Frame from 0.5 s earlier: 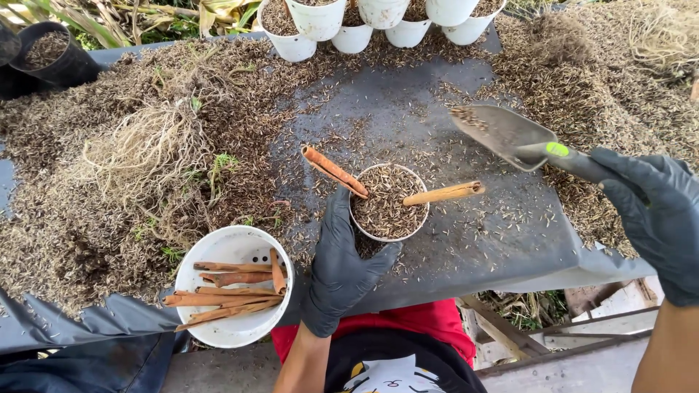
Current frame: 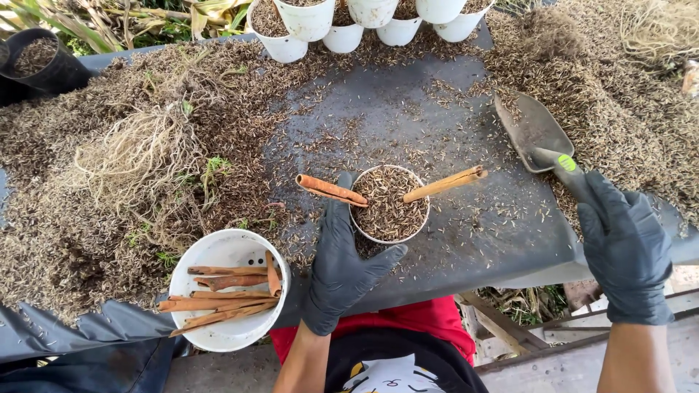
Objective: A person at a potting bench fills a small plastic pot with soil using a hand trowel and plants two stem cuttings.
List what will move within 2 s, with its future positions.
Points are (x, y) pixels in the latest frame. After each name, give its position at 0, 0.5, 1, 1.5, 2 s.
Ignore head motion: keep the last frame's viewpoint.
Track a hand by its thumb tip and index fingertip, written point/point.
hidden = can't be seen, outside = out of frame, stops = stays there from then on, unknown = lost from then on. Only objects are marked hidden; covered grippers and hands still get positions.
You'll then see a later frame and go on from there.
small white pot with soil and two stem cuttings: (390, 204) (391, 204) (391, 203) (390, 202) (396, 191)
left hand: (403, 245)/(348, 178) (409, 238)/(352, 177) (365, 199)/(352, 173) (378, 206)/(355, 173) (394, 228)/(348, 178)
right hand: (582, 207)/(596, 175) (537, 204)/(545, 178) (423, 183)/(425, 176) (424, 200)/(437, 169) (397, 227)/(427, 154)

